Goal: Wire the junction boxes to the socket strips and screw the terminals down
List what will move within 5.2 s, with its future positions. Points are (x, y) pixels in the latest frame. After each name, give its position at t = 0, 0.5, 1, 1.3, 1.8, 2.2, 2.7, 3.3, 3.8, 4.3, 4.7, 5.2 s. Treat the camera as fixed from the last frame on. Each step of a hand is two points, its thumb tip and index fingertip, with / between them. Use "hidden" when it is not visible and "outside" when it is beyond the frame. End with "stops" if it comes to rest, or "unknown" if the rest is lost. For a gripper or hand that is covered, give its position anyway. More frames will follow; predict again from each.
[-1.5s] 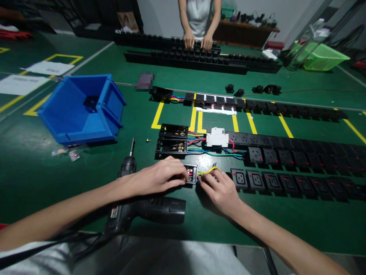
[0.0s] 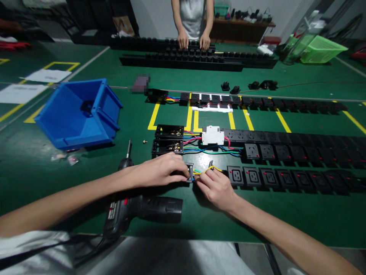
left hand: (188, 182)/(190, 180) (189, 179)/(187, 180) (185, 179)/(186, 179) (184, 177)/(186, 178) (186, 176)/(185, 177) (185, 175)/(184, 176) (186, 175)/(186, 177) (184, 175)/(183, 174) (183, 174)/(182, 175) (184, 176)/(182, 178) (176, 184)/(186, 179) (178, 179)/(184, 177)

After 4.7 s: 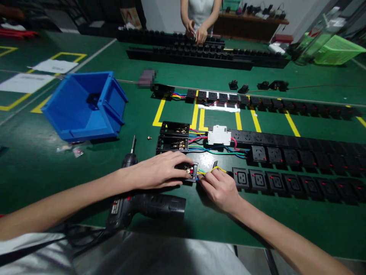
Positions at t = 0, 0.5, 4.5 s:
yellow, green and blue wire bundle: (208, 172) (206, 170) (200, 174)
right hand: (202, 182)/(203, 183) (203, 181)/(203, 182) (150, 259)/(147, 237)

